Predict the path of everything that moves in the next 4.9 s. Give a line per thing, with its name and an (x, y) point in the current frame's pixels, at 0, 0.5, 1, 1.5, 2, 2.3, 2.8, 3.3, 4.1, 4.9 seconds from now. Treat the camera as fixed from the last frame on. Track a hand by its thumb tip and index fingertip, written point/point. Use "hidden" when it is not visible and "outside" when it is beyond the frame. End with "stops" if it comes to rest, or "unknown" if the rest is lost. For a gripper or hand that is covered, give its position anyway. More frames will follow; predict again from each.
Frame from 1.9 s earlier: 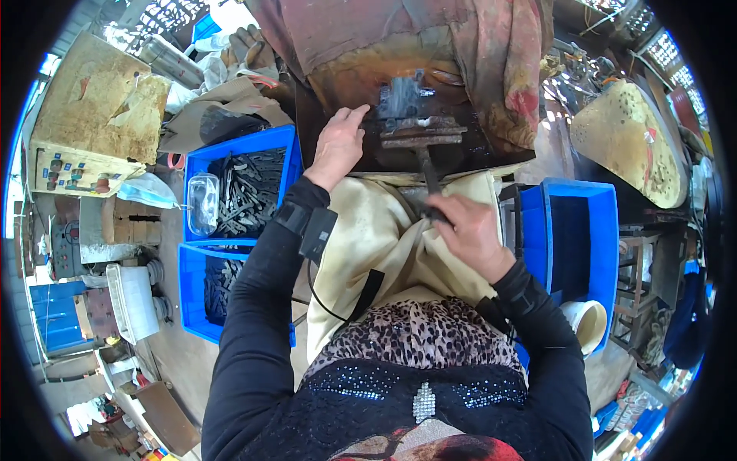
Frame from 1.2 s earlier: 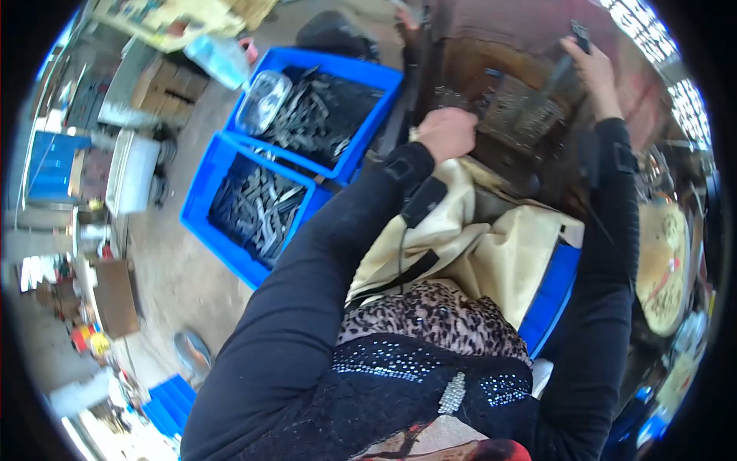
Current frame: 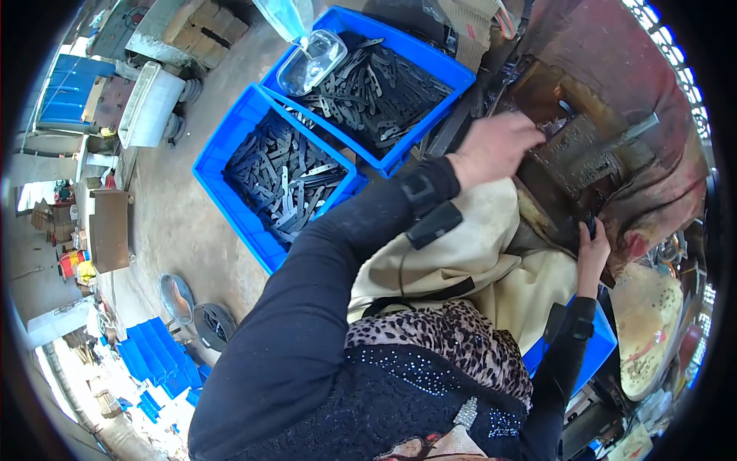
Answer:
bundle of black metal strips: (592, 228) (591, 226) (591, 227) (591, 224) (591, 223) (590, 221) (604, 215) (590, 215) (603, 279) (613, 310)
flat black metal strip: hidden hidden hidden hidden (358, 108) (390, 115) (445, 128) (558, 178) (585, 273) (592, 296)
left hand: (522, 144)/(535, 141) (379, 101)/(379, 91) (387, 114)/(391, 107) (365, 92)/(357, 96) (350, 79)/(355, 88) (388, 83)/(398, 90) (455, 98)/(462, 100) (568, 175)/(574, 145) (607, 266)/(607, 268) (608, 294)/(615, 292)
right hand: (584, 223)/(593, 217) (584, 222)/(592, 217) (584, 222)/(592, 217) (585, 221)/(593, 215) (585, 219)/(594, 215) (586, 219)/(595, 213) (592, 216)/(595, 216) (581, 220)/(580, 213) (594, 280)/(586, 280) (594, 321)/(584, 315)

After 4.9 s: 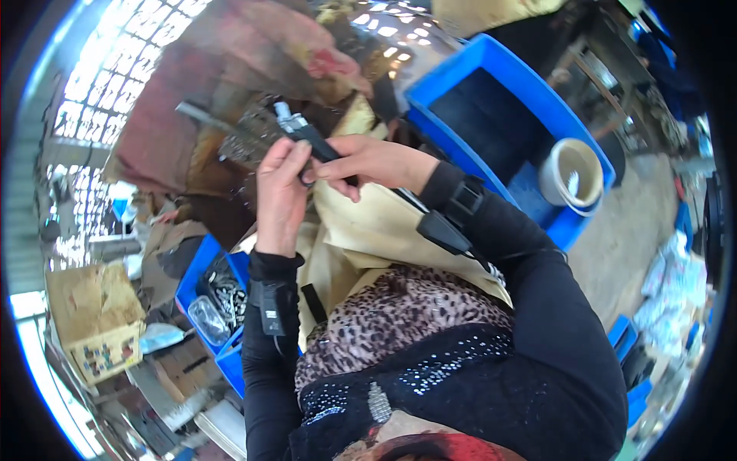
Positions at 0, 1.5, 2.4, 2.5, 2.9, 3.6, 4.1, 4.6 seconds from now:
hinged metal clamp plate with lever handle: (244, 135) (256, 138) (251, 148) (251, 149) (249, 153) (250, 144) (237, 170) (277, 178)
bundle of black metal strips: (313, 141) (184, 88) (168, 100) (167, 101) (177, 97) (180, 90) (248, 160) (308, 223)
flat black metal strip: (306, 173) (237, 187) (235, 190) (235, 190) (234, 192) (234, 190) (221, 181) (239, 194)
left hand: (303, 151)/(307, 134) (247, 206)/(245, 196) (242, 210)/(244, 200) (241, 212)/(244, 201) (243, 215)/(244, 204) (244, 210)/(245, 200) (235, 200)/(233, 188) (264, 191)/(264, 193)
right hand: (319, 173)/(322, 182) (183, 107)/(195, 97) (177, 113)/(186, 107) (176, 115)/(185, 108) (180, 110)/(190, 101) (183, 107)/(195, 96) (249, 177)/(254, 168) (314, 230)/(315, 217)

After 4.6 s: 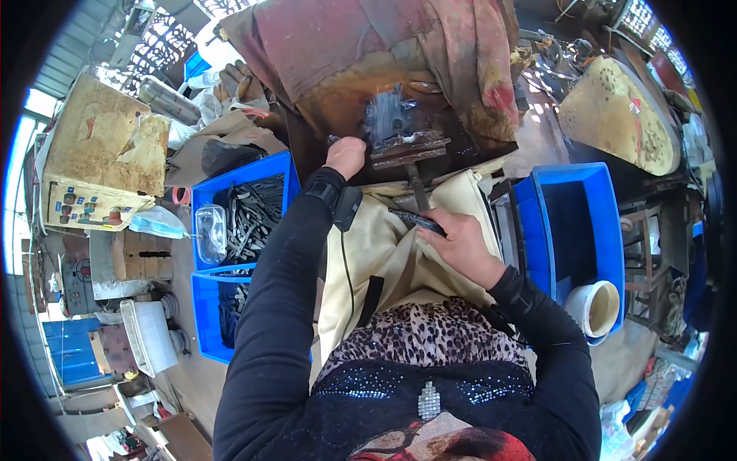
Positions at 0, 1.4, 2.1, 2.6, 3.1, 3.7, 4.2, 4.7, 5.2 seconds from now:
hinged metal clamp plate with lever handle: (410, 159) (411, 162) (409, 157) (410, 158) (384, 126) (391, 99) stops
bundle of black metal strips: (419, 221) (438, 163) (422, 232) (422, 231) (411, 109) (369, 11) (394, 19) (463, 135) (516, 169)
flat black metal strip: (335, 138) (367, 116) (390, 135) (394, 137) (363, 112) hidden hidden hidden hidden
left hand: (361, 153)/(358, 154) (358, 136)/(363, 120) (367, 145)/(387, 133) (367, 146)/(387, 137) (349, 149)/(348, 128) (354, 153)/(356, 142) (357, 152)/(358, 143) (468, 141)/(469, 143) (472, 153)/(472, 144)
right hand: (422, 231)/(429, 220) (434, 182)/(433, 178) (426, 244)/(422, 223) (427, 241)/(423, 224) (399, 122)/(410, 109) (358, 29)/(370, 29) (382, 35)/(383, 36) (459, 161)/(454, 150) (522, 196)/(526, 185)

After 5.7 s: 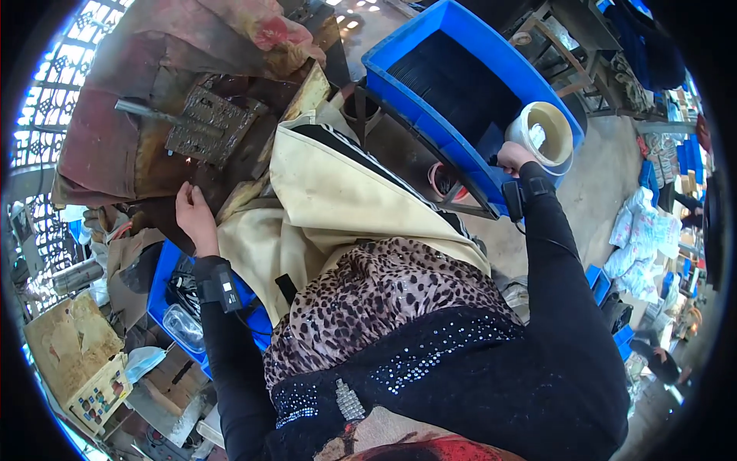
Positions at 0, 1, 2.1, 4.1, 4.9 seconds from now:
bundle of black metal strips: (495, 160) (496, 120) hidden hidden (489, 137)
right hand: (500, 159)/(504, 166) (494, 134)/(497, 140) (554, 116)/(556, 121) (488, 169)/(485, 170) (480, 137)/(476, 140)

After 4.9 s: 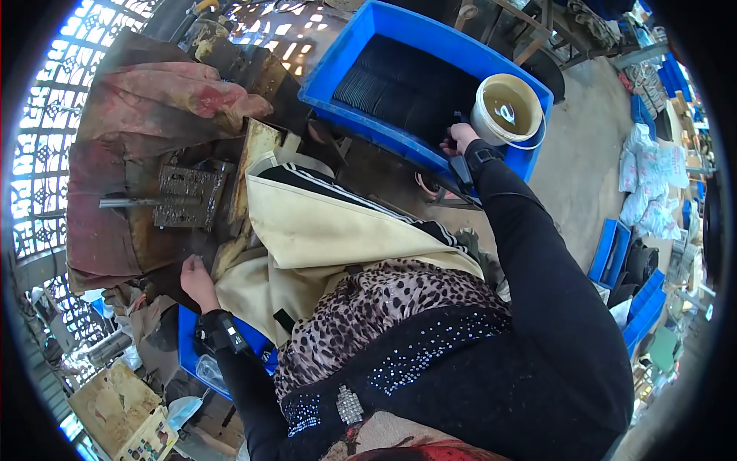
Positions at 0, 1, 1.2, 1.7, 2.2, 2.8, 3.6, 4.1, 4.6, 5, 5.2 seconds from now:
hinged metal clamp plate with lever handle: (176, 199) (176, 199) (176, 199) (176, 199) (176, 199) (173, 199) (177, 180) (177, 182) (173, 195) (170, 202) (171, 205)
left hand: (196, 258)/(193, 255) (197, 259)/(196, 257) (198, 260)/(196, 258) (199, 254)/(198, 252) (199, 251)/(203, 251) (202, 248)/(206, 250) (210, 240)/(215, 240) stops
right hand: (448, 128)/(445, 132) (441, 151)/(456, 146) (442, 152)/(459, 148) (436, 136)/(455, 141) (231, 91)/(246, 99) (105, 200)/(112, 174) (110, 174)/(113, 158) (110, 178)/(116, 152) (105, 189)/(114, 166) (106, 196)/(114, 173) (106, 196)/(113, 175)

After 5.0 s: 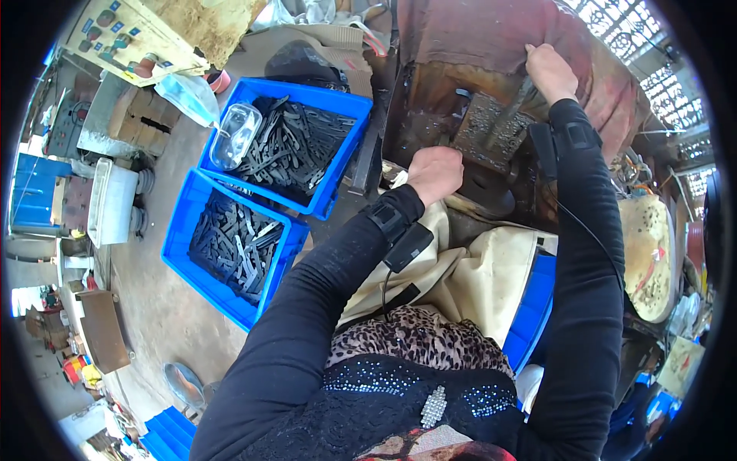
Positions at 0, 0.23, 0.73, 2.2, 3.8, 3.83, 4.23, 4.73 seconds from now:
hinged metal clamp plate with lever handle: (501, 122) (497, 121) (493, 144) (493, 225) (493, 225) (493, 187) stops
flat black metal strip: hidden hidden hidden (530, 155) (506, 233) (503, 240) (481, 263) (480, 271)
flat black metal strip: hidden hidden hidden hidden (447, 121) (452, 123) (469, 150) hidden
left hand: (460, 170)/(453, 171) (458, 167)/(451, 169) (452, 126)/(457, 122) (487, 193)/(478, 193) (423, 128)/(425, 122) (428, 132)/(432, 126) (450, 145)/(458, 144) (458, 153)/(464, 152)
right hand: (526, 45)/(539, 56) (526, 44)/(537, 55) (524, 151)/(534, 154) (511, 149)/(502, 145) (492, 236)/(490, 230) (489, 243)/(489, 236) (472, 271)/(482, 255) (482, 267)/(484, 252)

